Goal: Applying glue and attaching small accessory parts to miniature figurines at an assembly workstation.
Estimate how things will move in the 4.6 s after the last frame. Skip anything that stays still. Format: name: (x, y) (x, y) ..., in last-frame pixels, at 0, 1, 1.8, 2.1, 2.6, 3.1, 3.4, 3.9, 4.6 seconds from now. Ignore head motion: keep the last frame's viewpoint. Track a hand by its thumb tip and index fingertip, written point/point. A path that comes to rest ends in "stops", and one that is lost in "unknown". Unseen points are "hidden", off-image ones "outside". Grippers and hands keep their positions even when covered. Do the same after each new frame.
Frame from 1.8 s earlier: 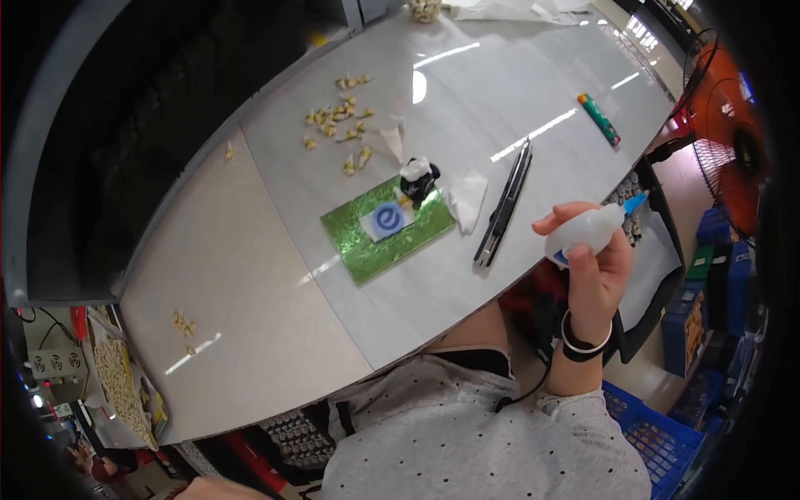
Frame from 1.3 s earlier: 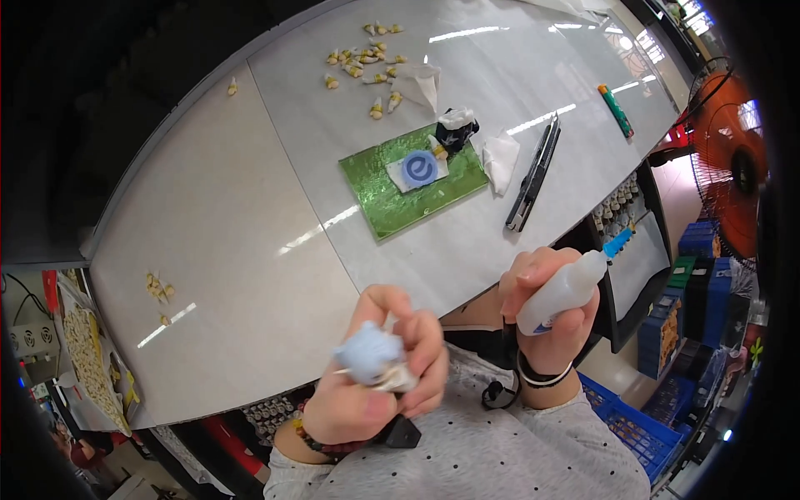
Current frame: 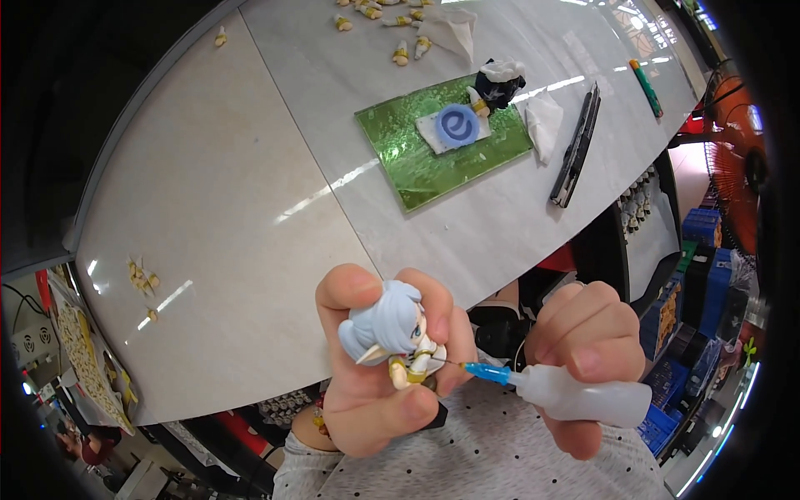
glue bottle with blue nozzle: (579, 395) (667, 317) (633, 91) stops
black utility knife: (576, 147) (576, 147) (576, 147) (609, 143) (653, 320) (603, 362) (607, 359) (623, 355) (626, 355)
blue-haired elf figurine: (392, 334) (376, 327) (383, 341) (390, 341) (430, 397) (458, 394) (466, 386) (479, 381) (481, 380)
left hand: (429, 408)/(346, 264) (360, 396)/(371, 257) (359, 418)/(368, 286) (367, 418)/(378, 285) (477, 465)/(428, 353) (498, 454)/(488, 348) (505, 459)/(483, 347) (508, 458)/(507, 348) (504, 451)/(508, 345)
right hand: (554, 476)/(570, 363) (677, 370)/(695, 247) (574, 126)/(585, 98) (620, 141)/(593, 107) (678, 384)/(669, 299) (529, 396)/(549, 379) (527, 390)/(549, 377) (535, 398)/(562, 380) (537, 396)/(566, 378)

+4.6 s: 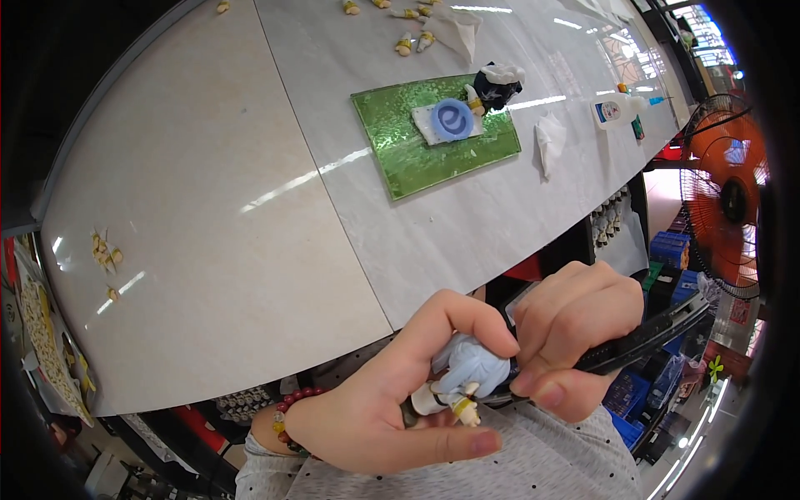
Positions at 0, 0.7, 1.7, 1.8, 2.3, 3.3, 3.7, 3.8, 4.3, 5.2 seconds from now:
black utility knife: (609, 352) (585, 370) (585, 376) (583, 376) (668, 279) (580, 148) stops
blue-haired elf figurine: (462, 377) (460, 374) (467, 385) (466, 385) (459, 364) (512, 344) (568, 326) (609, 313) (661, 244) (633, 218)
left hand: (487, 450)/(491, 342) (495, 456)/(499, 333) (494, 457)/(513, 340) (494, 456)/(513, 341) (486, 454)/(494, 314) (514, 468)/(493, 362) unknown
right hand: (524, 392)/(549, 376) (529, 391)/(542, 379) (569, 393)/(560, 378) (561, 394)/(554, 379) (704, 302)/(680, 305) (514, 408)/(515, 377) (575, 364)/(555, 345) (616, 355)/(584, 321) (656, 248)/(655, 245) (630, 215)/(635, 211)

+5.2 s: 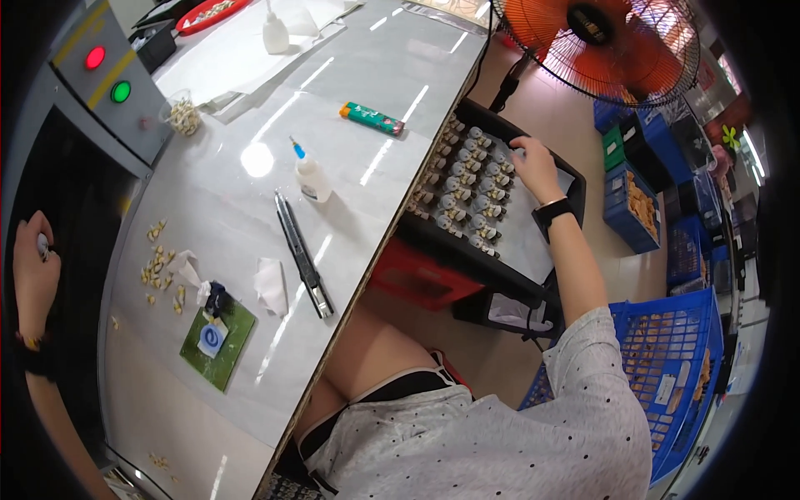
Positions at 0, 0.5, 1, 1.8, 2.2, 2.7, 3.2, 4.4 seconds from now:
glue bottle with blue nozzle: (311, 177) (312, 174) (257, 416) (224, 422) (214, 435) (226, 467) (236, 478) (229, 275)
blue-haired elf figurine: (42, 245) (102, 354) (265, 477) (225, 454) (227, 456) (228, 452) (225, 453) (215, 460)
left hand: (43, 254)/(42, 239) outside (274, 488)/(292, 477) (240, 478)/(218, 423) (249, 491)/(216, 433) (261, 475)/(202, 434) (251, 475)/(202, 433) (204, 483)/(214, 434)
right hand: (512, 156)/(513, 147) (314, 200)/(319, 166) (301, 422)/(288, 380) (300, 407)/(267, 368) (293, 437)/(269, 376) outside/(279, 452) outside/(282, 465) (311, 225)/(310, 181)

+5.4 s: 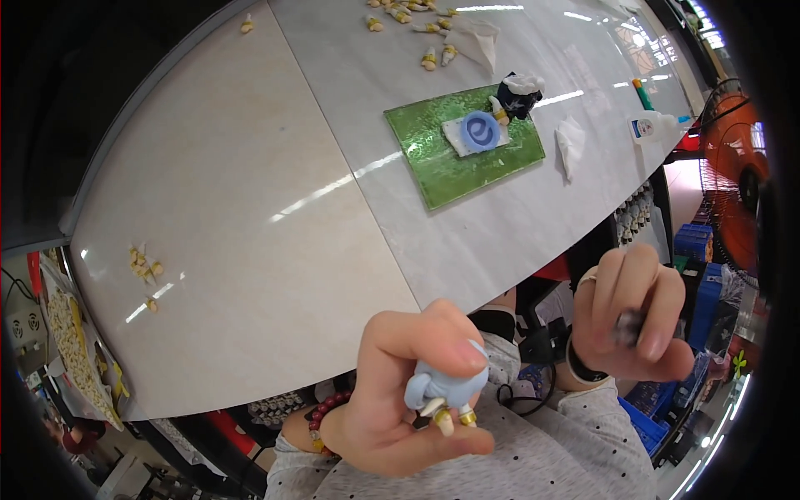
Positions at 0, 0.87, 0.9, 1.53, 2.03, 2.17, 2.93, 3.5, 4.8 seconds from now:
black utility knife: (629, 327) (614, 350) (612, 350) (624, 351) (623, 352) (625, 351) (623, 350) (622, 349) (612, 347)
blue-haired elf figurine: (446, 390) (481, 383) (481, 382) (493, 378) (491, 379) (493, 379) (493, 381) (494, 380) (493, 372)
left hand: (499, 439)/(457, 356) (501, 445)/(518, 350) (502, 443)/(520, 348) (515, 435)/(530, 345) (514, 437)/(528, 348) (515, 437)/(530, 348) (512, 436)/(528, 349) (508, 436)/(528, 349) (519, 425)/(531, 333)
right hand: (683, 369)/(649, 344) (545, 391)/(551, 379) (545, 394)/(552, 380) (552, 392)/(563, 378) stops

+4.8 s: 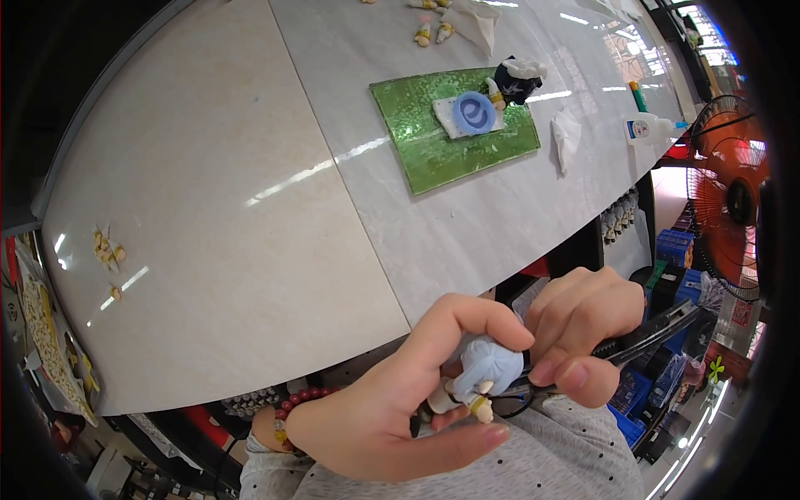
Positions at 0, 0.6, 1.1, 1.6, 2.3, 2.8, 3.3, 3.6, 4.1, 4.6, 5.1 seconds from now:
glue bottle with blue nozzle: (650, 129) (650, 129) (650, 129) (650, 129) (650, 129) (650, 129) (650, 129) (650, 129) (650, 129) (671, 173) (621, 266)
black utility knife: (606, 354) (625, 162) (595, 138) stops
blue-haired elf figurine: (480, 376) (454, 358) (444, 362) (617, 252) (635, 209) (626, 207) (627, 205) (628, 205) (642, 206) hidden hidden
blue-haired elf figurine: hidden hidden hidden hidden hidden hidden hidden hidden hidden (461, 364) (424, 355)
left hand: (507, 433)/(521, 336) (461, 422)/(460, 292) (476, 449)/(480, 299) unknown
right hand: (545, 380)/(554, 371) (609, 144)/(614, 115) (537, 360)/(550, 308) (622, 291)/(619, 251) (635, 219)/(638, 216) (628, 215)/(631, 212) (628, 215)/(631, 211) (628, 215)/(631, 211) (657, 206)/(659, 204) (669, 170)/(647, 145) (630, 305)/(556, 225)

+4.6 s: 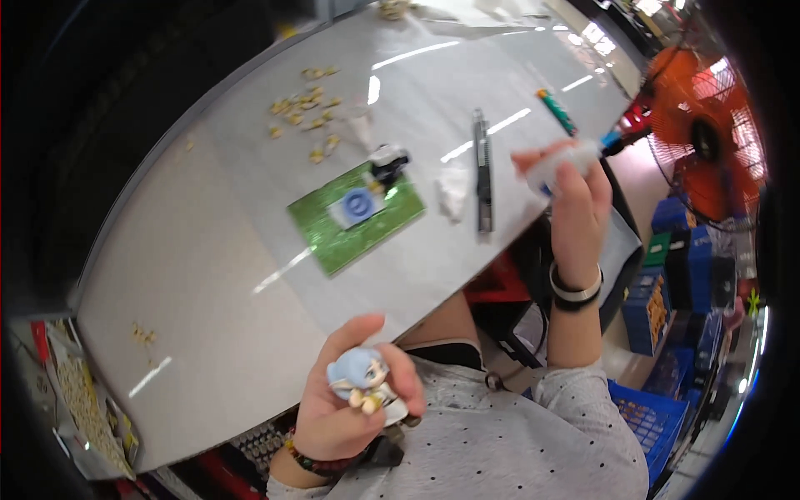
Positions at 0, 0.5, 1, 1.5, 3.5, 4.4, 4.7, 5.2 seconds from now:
glue bottle with blue nozzle: (562, 167) (453, 291) (463, 333) (451, 393) (513, 132) stops
black utility knife: (482, 172) (482, 172) (482, 172) (482, 172) (482, 172) (516, 170) (537, 241) (493, 359)
blue-haired elf figurine: (365, 384) (327, 377) (327, 368) (330, 366) (309, 381) (306, 388) (314, 389) (357, 406)
left hand: (379, 415)/(369, 351) (337, 421)/(342, 298) (362, 421)/(316, 308) (369, 411)/(314, 315) (290, 429)/(320, 359) (308, 442)/(317, 370) (323, 446)/(325, 370) (408, 457)/(369, 369)
right hand: (561, 165)/(540, 150) (491, 318)/(432, 268) (525, 386)/(494, 304) (491, 464)/(465, 378) (570, 143)/(590, 122) (536, 163)/(504, 130) (622, 307)/(560, 151) (506, 403)/(492, 351)

